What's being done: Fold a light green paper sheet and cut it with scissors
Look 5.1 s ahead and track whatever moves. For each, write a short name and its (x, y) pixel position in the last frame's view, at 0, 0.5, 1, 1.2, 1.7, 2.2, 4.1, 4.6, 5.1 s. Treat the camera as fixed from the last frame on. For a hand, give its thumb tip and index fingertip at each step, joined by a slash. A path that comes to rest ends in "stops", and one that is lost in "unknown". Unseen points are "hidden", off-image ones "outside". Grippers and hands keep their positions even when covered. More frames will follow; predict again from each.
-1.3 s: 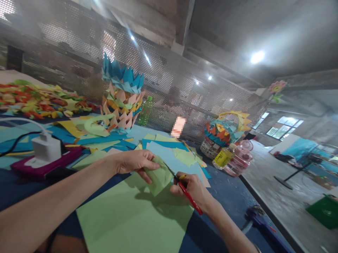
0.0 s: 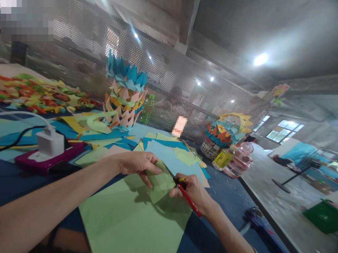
red and yellow scissors: (180, 186) (179, 186) (179, 187) (178, 188) (178, 189) (187, 176) (215, 188) stops
small light green paper piece: (161, 181) (161, 184) (161, 186) (160, 188) (160, 191) (161, 189) (153, 127) stops
left hand: (166, 176)/(166, 181) (167, 178)/(166, 183) (167, 180)/(167, 185) (167, 184)/(168, 188) (167, 186)/(168, 190) (167, 183)/(167, 189) (149, 121)/(152, 122) stops
right hand: (166, 192)/(183, 190) (166, 193)/(182, 191) (165, 194)/(182, 190) (165, 195)/(182, 192) (164, 194)/(181, 192) (175, 171)/(184, 180) (156, 180)/(155, 180) (138, 166)/(142, 169) (139, 129)/(137, 133)

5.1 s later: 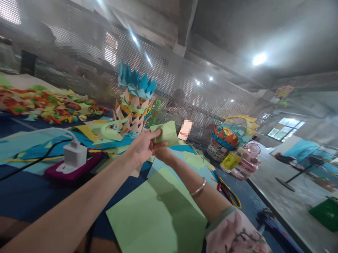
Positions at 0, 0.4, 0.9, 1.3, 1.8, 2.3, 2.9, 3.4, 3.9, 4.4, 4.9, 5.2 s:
small light green paper piece: (166, 134) (178, 155) (186, 167) (189, 170) (189, 169) (186, 164) (187, 162) (186, 163) (187, 159) (198, 152) (195, 158) (195, 158)
left hand: (163, 129)/(165, 128) (174, 147)/(174, 147) (178, 158)/(178, 160) (183, 162)/(180, 165) (186, 169)/(179, 170) (178, 159)/(177, 164) (181, 157)/(177, 165) (177, 154)/(176, 161) (184, 164)/(175, 164) (184, 167)/(176, 165) (181, 171)/(178, 171) (177, 172)/(179, 174)
right hand: (152, 135)/(149, 140) (186, 159)/(184, 166) (187, 166)/(194, 174) (191, 163)/(192, 171) (192, 162)/(192, 170) (190, 164)/(192, 172) (189, 165)/(190, 170) (188, 166)/(190, 171) (185, 164)/(190, 172) (198, 152)/(198, 157) (204, 156)/(207, 156) (204, 159)/(206, 158)

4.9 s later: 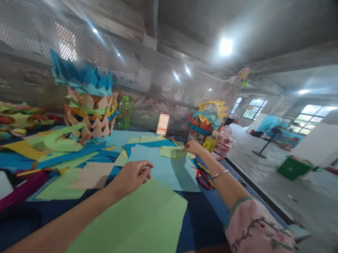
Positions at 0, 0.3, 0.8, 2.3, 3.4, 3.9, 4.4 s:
large light green paper sheet: (136, 221) (136, 221) (136, 221) (161, 191) (156, 166) (155, 166) (149, 195)
left hand: (153, 171)/(153, 170) (150, 172)/(154, 173) (158, 183)/(157, 179) (144, 166)/(144, 164) (139, 159)/(139, 161) (144, 159)/(138, 161) (142, 173)/(137, 171)
right hand: (183, 149)/(186, 148) (184, 151)/(186, 149) (119, 146)/(111, 145) (175, 163)/(177, 162) (173, 162)/(174, 164) (176, 155)/(175, 163) (175, 170)/(169, 164)

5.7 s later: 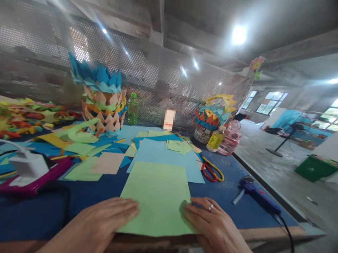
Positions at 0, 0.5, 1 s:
right hand: (202, 223)/(183, 214) (194, 227)/(190, 225) (186, 196)/(193, 207)

